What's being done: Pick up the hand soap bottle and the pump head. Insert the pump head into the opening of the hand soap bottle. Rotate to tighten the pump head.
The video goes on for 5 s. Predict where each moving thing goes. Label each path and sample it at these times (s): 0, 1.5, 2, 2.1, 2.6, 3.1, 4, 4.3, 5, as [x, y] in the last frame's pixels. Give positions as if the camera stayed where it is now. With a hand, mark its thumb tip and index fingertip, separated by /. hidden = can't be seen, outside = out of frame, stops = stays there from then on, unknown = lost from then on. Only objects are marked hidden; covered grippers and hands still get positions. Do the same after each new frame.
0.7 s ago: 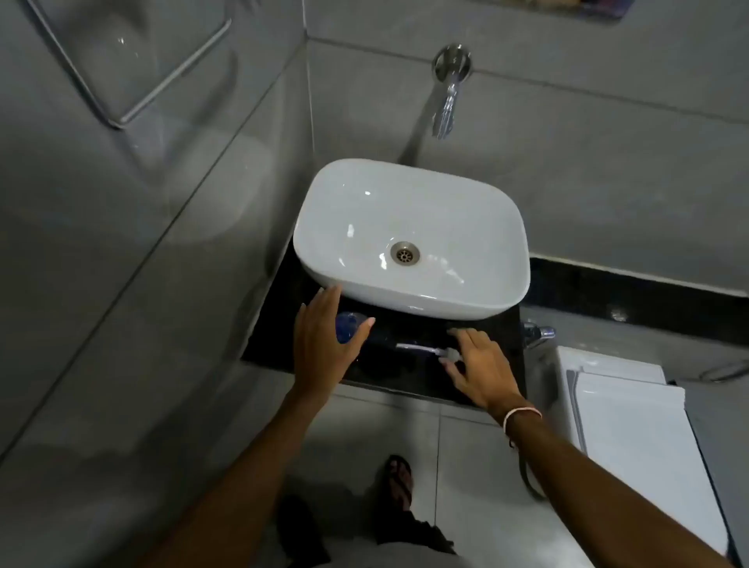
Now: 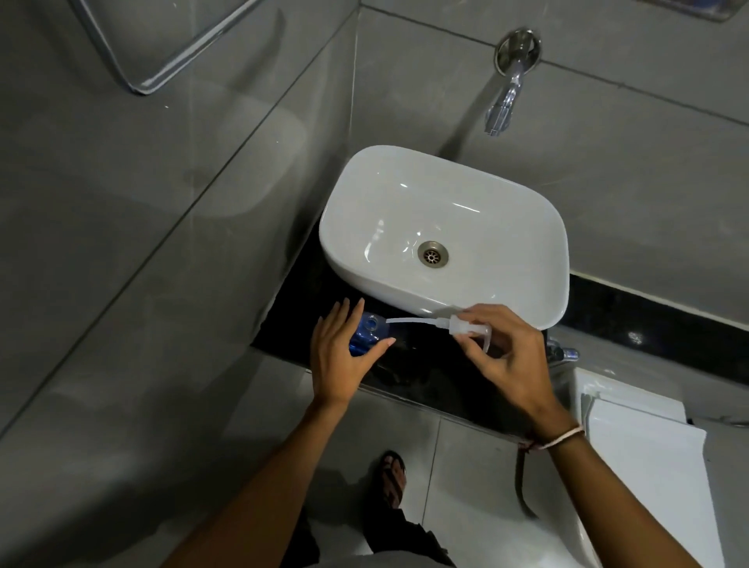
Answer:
white pump head with tube: [461, 327] [378, 320] [371, 316] stops
right hand: [457, 336]/[458, 316] [375, 343]/[381, 318] [366, 334]/[373, 316] [365, 330]/[376, 313] [367, 336]/[374, 315] [366, 337]/[373, 305] [364, 340]/[373, 310] [365, 338]/[371, 310] [360, 334]/[362, 310]

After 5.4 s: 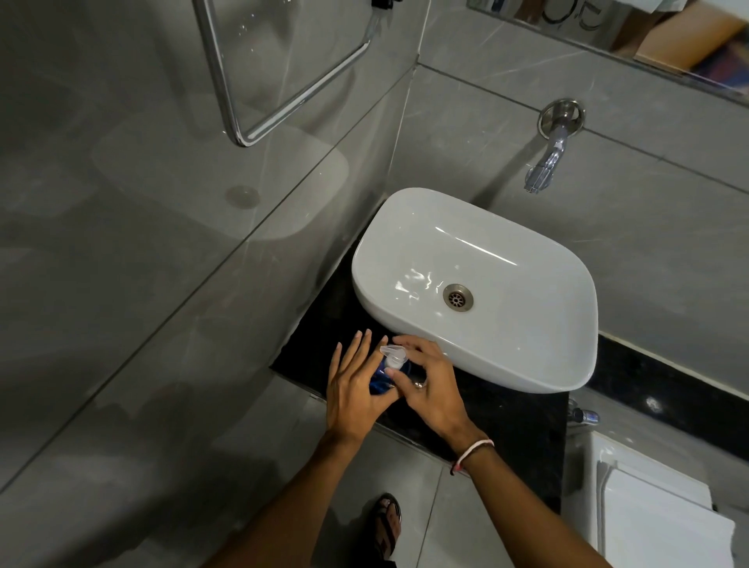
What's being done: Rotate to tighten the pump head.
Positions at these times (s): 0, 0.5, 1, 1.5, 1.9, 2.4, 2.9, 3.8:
blue hand soap bottle: [383, 377] [383, 379] [382, 379] [382, 378] [383, 378] [384, 376] [384, 378] [325, 336]
white pump head with tube: [396, 356] [396, 356] [394, 356] [394, 357] [394, 358] [397, 358] [397, 358] [332, 318]
left hand: [398, 383]/[380, 342] [399, 385]/[381, 342] [397, 387]/[380, 347] [397, 386]/[379, 350] [409, 383]/[378, 345] [404, 383]/[380, 344] [407, 383]/[379, 346] [351, 343]/[324, 318]
right hand: [382, 372]/[385, 346] [383, 369]/[386, 344] [386, 369]/[384, 344] [386, 370]/[395, 338] [392, 338]/[390, 329] [389, 370]/[409, 385] [388, 370]/[391, 351] [351, 324]/[344, 334]

